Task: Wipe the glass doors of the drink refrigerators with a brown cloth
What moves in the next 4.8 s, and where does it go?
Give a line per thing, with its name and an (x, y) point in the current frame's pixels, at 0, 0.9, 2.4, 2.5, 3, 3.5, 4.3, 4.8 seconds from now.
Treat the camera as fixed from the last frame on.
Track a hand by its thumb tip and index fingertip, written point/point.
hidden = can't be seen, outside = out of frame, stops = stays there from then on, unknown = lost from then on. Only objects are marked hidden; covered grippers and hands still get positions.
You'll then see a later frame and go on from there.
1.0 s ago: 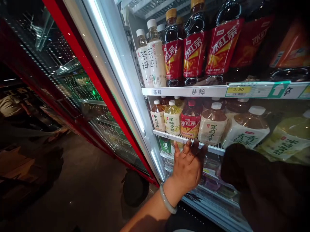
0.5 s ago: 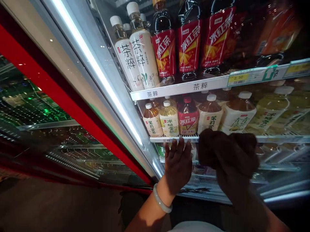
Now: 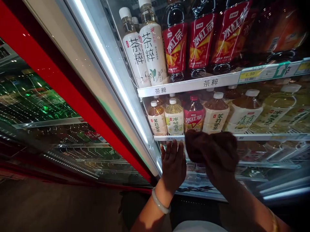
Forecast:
brown cloth: (202, 146) (191, 153) (221, 157) (211, 164) (217, 166) (222, 166) (181, 156) (175, 161)
left hand: (179, 156)/(181, 144) (172, 162)/(171, 151) (193, 167)/(193, 156) (196, 168)/(197, 155) (200, 170)/(202, 157) (199, 169)/(202, 154) (168, 163)/(165, 149) (169, 161)/(163, 145)
right hand: (202, 157)/(198, 154) (199, 163)/(190, 161) (228, 168)/(225, 160) (223, 172)/(212, 168) (229, 175)/(219, 171) (228, 177)/(223, 168) (185, 168)/(178, 164) (178, 170)/(169, 164)

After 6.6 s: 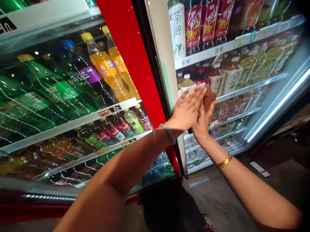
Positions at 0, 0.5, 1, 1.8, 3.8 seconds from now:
brown cloth: (207, 101) (204, 98) (204, 101) (206, 89) (211, 94)
left hand: (196, 106)/(204, 87) (191, 106)/(200, 86) (189, 107)/(202, 88) (190, 106)/(202, 87) (205, 113)/(204, 96)
right hand: (193, 111)/(202, 97) (196, 111)/(200, 97) (194, 115)/(197, 102) (204, 102)/(201, 89) (208, 103)/(205, 95)

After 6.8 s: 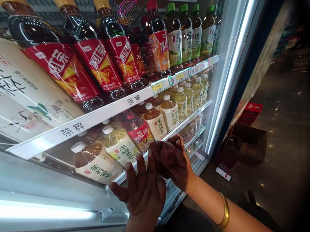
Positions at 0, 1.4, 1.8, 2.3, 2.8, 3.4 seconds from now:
brown cloth: (164, 157) hidden hidden hidden (203, 156) (205, 148)

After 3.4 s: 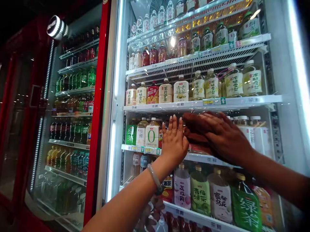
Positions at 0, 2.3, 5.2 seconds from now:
brown cloth: (198, 131) (242, 165) (252, 202)
left hand: (182, 134)/(181, 116) (218, 158)/(216, 140) outside/(278, 214)
right hand: (199, 136)/(195, 130) (229, 172)/(229, 160) unknown

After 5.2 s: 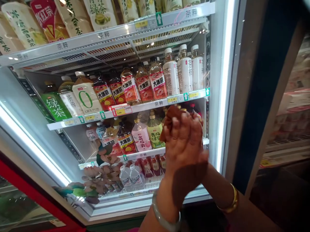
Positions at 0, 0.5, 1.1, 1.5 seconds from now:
brown cloth: (175, 122) (202, 117) (204, 115) (213, 105)
left hand: (199, 146)/(189, 121) (212, 132)/(196, 106) (227, 116)/(227, 90) (236, 101)/(249, 86)

